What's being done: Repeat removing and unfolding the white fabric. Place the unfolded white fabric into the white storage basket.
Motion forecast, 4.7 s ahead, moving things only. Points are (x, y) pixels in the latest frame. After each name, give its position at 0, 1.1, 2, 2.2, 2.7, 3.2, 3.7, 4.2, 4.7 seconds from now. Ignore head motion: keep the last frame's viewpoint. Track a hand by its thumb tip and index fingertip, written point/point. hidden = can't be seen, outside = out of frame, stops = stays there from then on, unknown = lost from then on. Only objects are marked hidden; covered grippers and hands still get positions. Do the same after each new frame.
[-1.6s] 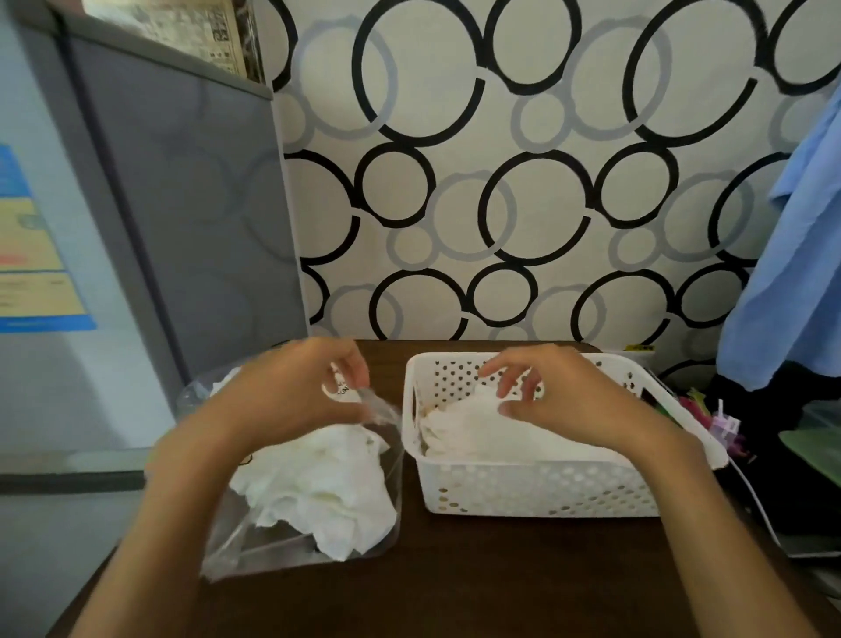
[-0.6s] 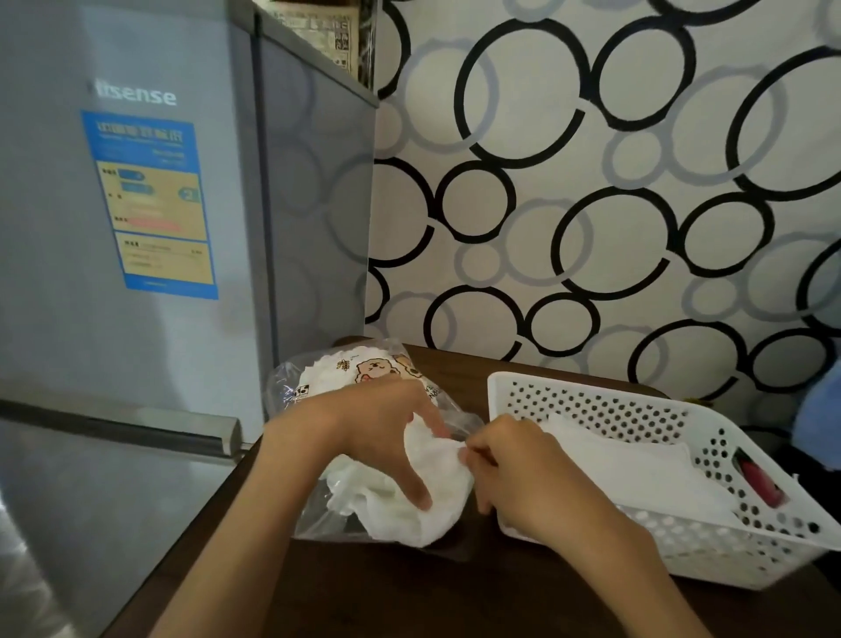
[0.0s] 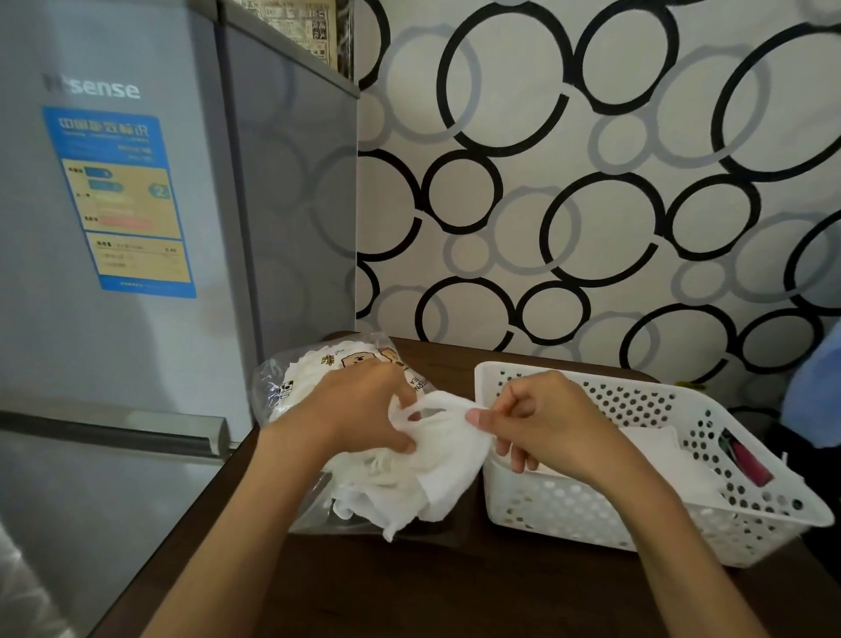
white fabric glove: (444, 447) (441, 422) (478, 433) (486, 423) (496, 384) (554, 401) (585, 377) (625, 317) (573, 420)
left hand: (421, 441)/(418, 402) (446, 399)/(414, 392) (499, 387)/(503, 310) (482, 371)/(484, 368) (441, 324)/(449, 326) (514, 356)/(518, 353) (492, 337)/(498, 358) (498, 275)/(521, 281) (528, 340)/(520, 365)
right hand: (466, 413)/(486, 429) (477, 394)/(453, 391) (507, 374)/(490, 378) (511, 370)/(497, 372) (539, 359)/(519, 357) (557, 365)/(548, 330) (655, 306)/(635, 312) (742, 244)/(717, 262) (642, 368)/(629, 375)

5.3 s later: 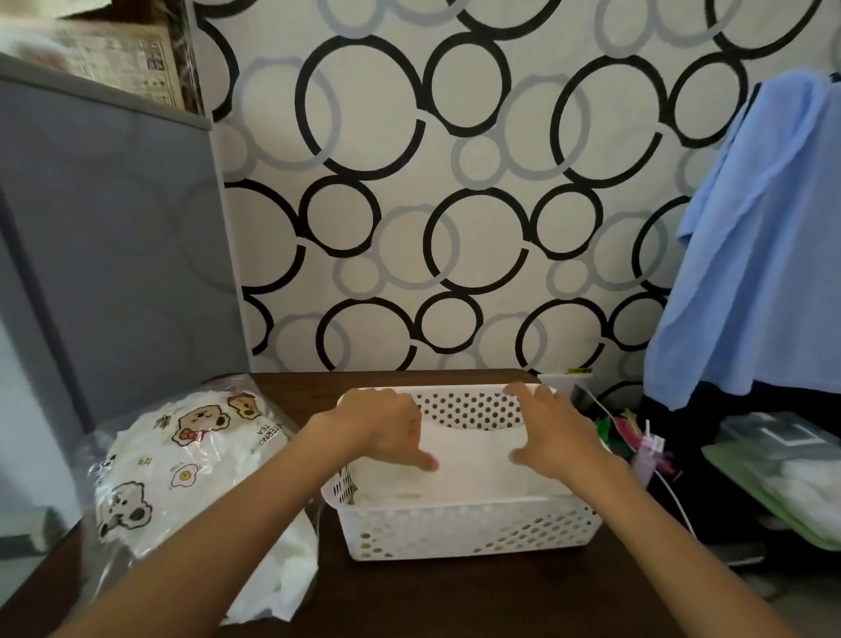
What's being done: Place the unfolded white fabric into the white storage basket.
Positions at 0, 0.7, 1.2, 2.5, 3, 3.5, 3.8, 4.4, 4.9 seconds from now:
white fabric glove: (467, 463) (445, 465) (446, 468) (430, 479) stops
white fabric glove: hidden hidden hidden (252, 533) (244, 512) (258, 501) (251, 526) (353, 472) (325, 465)
left hand: (441, 455)/(410, 441) (382, 429)/(381, 420) (389, 494)/(424, 448) (212, 535)/(261, 456) (265, 462)/(258, 444) (231, 461)/(243, 442) (247, 445)/(248, 455) (245, 508)/(268, 389) (312, 407)/(315, 417)
right hand: (509, 445)/(506, 385) (525, 464)/(509, 457) (498, 507)/(470, 452) (245, 476)/(254, 474) (240, 553)/(273, 511) (274, 423)/(277, 433) (271, 429)/(274, 437) (371, 376)/(365, 387) (296, 467)/(335, 381)

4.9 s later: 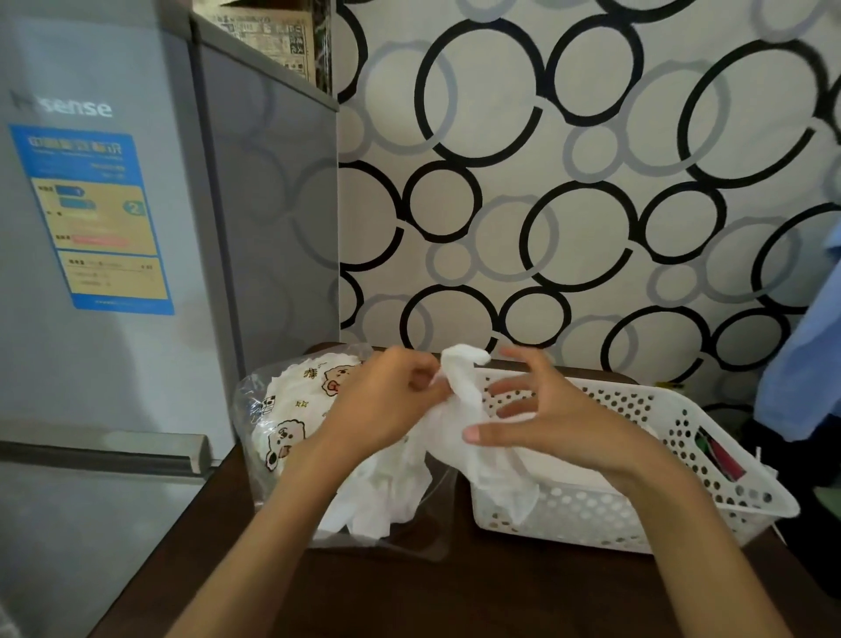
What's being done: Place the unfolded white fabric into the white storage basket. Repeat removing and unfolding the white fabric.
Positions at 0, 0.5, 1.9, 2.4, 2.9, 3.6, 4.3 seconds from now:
white fabric glove: (470, 434) (459, 420) (546, 331) (540, 428) (571, 456) (577, 457) (617, 450)
left hand: (459, 377)/(457, 388) (460, 401)/(437, 300) (468, 248)/(478, 255) (534, 371)/(532, 373) (571, 381)/(565, 365) (548, 478)/(540, 420) (378, 397)/(377, 394)
right hand: (457, 430)/(481, 356) (481, 369)/(476, 358) (618, 209)/(619, 251) (618, 376)/(631, 404) (625, 413)/(645, 395) (600, 496)/(585, 440) (363, 461)/(386, 445)

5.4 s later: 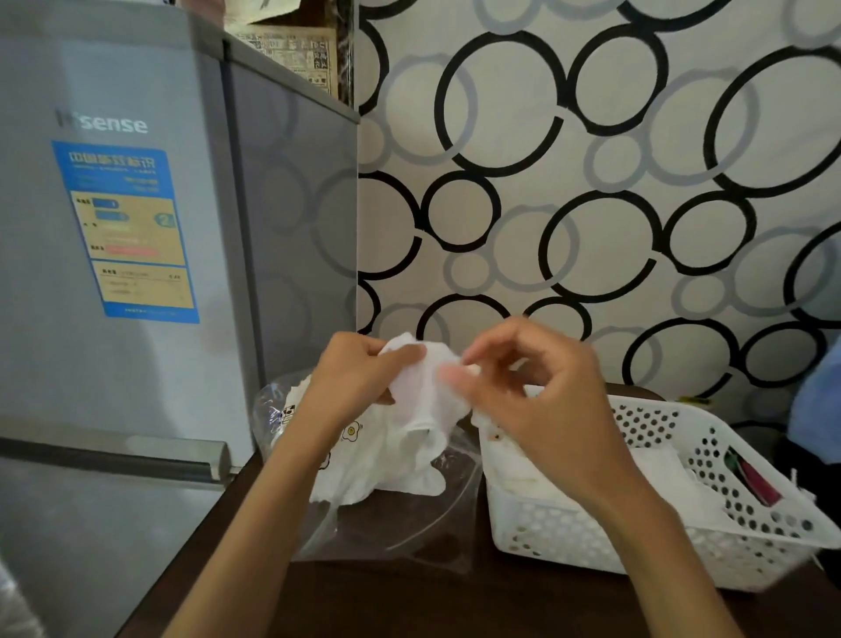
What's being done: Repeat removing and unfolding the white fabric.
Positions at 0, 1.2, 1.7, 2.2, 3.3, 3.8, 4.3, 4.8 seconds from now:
white fabric glove: (423, 401) (555, 406) (510, 360) (584, 451) (597, 467) (609, 468) stops
left hand: (418, 346)/(407, 381) (489, 359)/(490, 379) (402, 246)/(420, 296) (550, 368)/(529, 373) (523, 397)/(525, 388) (554, 466)/(546, 459) (572, 427)/(575, 427) (563, 476)/(562, 434)
right hand: (437, 371)/(458, 350) (634, 319)/(616, 335) (583, 303)/(558, 311) (659, 409)/(653, 414) (669, 431)/(674, 426) (701, 461)/(674, 421) (672, 437)/(658, 414) (652, 509)/(617, 440)

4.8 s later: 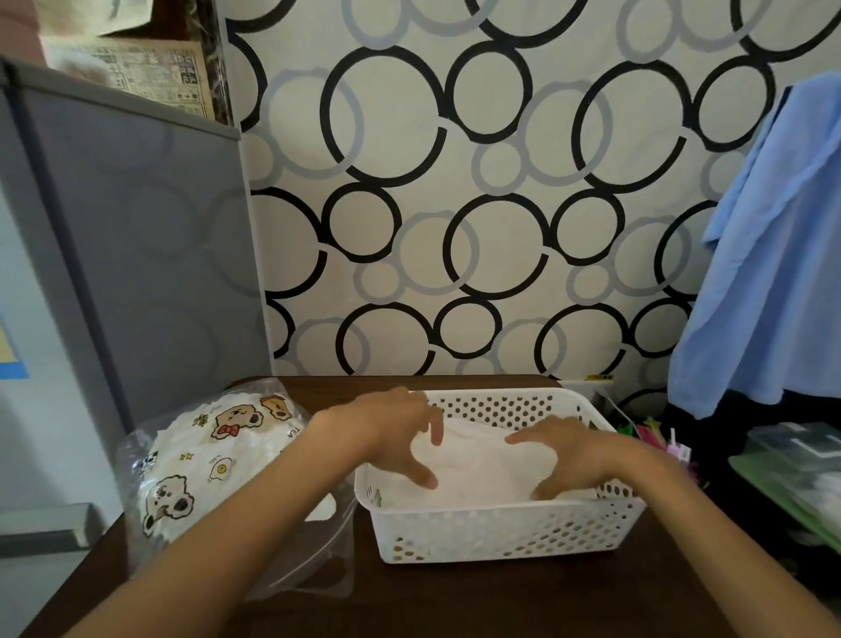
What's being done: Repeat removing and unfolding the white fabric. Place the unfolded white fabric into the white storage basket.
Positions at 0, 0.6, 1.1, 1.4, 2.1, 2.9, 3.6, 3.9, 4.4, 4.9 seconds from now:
white fabric glove: (480, 467) (414, 477) stops
white fabric glove: hidden hidden hidden hidden hidden (290, 495) (285, 500) (292, 497) (310, 502) (347, 477)
white fabric glove: hidden hidden hidden (312, 503) (326, 550) (298, 456) (284, 483) (283, 483) (296, 522) (296, 522)
clear plastic bag with bear print: (226, 484) (226, 484) (215, 494) (210, 499) (238, 507) (226, 504) stops
left hand: (441, 478)/(446, 435) (285, 485)/(283, 403) (250, 437)/(249, 448) (222, 533)/(257, 471) (213, 496)/(269, 428) (274, 428)/(284, 437) (258, 438)/(252, 448) (253, 449)/(260, 450) (267, 503)/(278, 473) (273, 497)/(284, 452)
right hand: (529, 493)/(502, 431) (440, 479)/(414, 446) (303, 507)/(302, 480) (309, 514)/(307, 502) (339, 585)/(338, 583) (300, 417)/(322, 423) (275, 465)/(299, 464) (267, 480)/(299, 451) (320, 462)/(331, 461) (371, 399)/(379, 391)

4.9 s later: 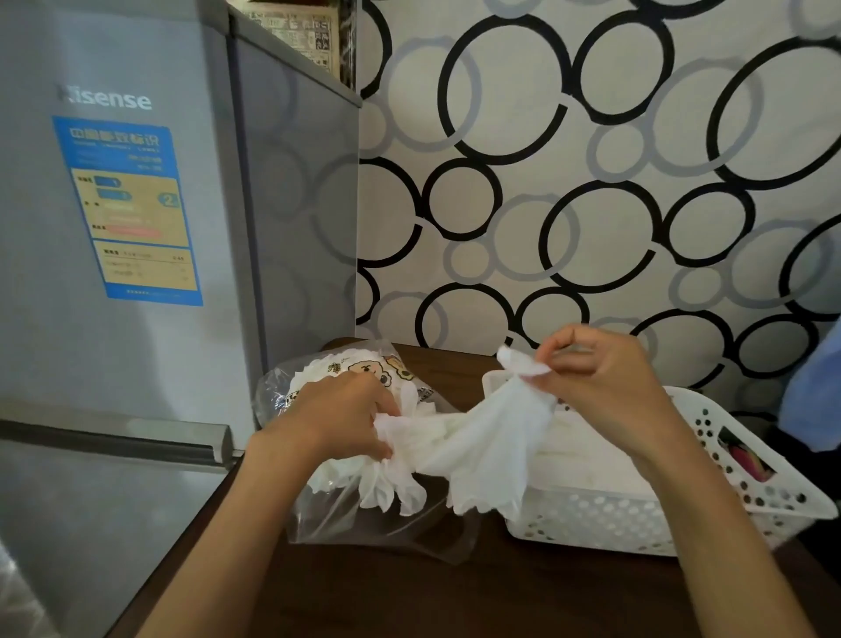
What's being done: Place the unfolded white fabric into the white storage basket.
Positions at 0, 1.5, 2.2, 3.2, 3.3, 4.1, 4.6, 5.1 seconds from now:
white fabric glove: (480, 441) (538, 441) (630, 413) (742, 316) (719, 322) (638, 457) (613, 449) (689, 458)
white fabric glove: (390, 476) (390, 476) (390, 476) (390, 476) (390, 476) (390, 476) (390, 476) (407, 462)
left hand: (398, 448)/(405, 409) (516, 405)/(488, 272) (593, 311)/(635, 370) (530, 225)/(534, 247) (558, 211)/(549, 225) (606, 401)/(603, 379) (588, 479)/(581, 412) (426, 415)/(413, 399)
right hand: (519, 368)/(532, 361) (515, 373)/(507, 367) (664, 319)/(632, 321) (699, 273)/(664, 293) (693, 281)/(662, 302) (687, 411)/(678, 377) (630, 492)/(619, 433) (474, 387)/(470, 390)

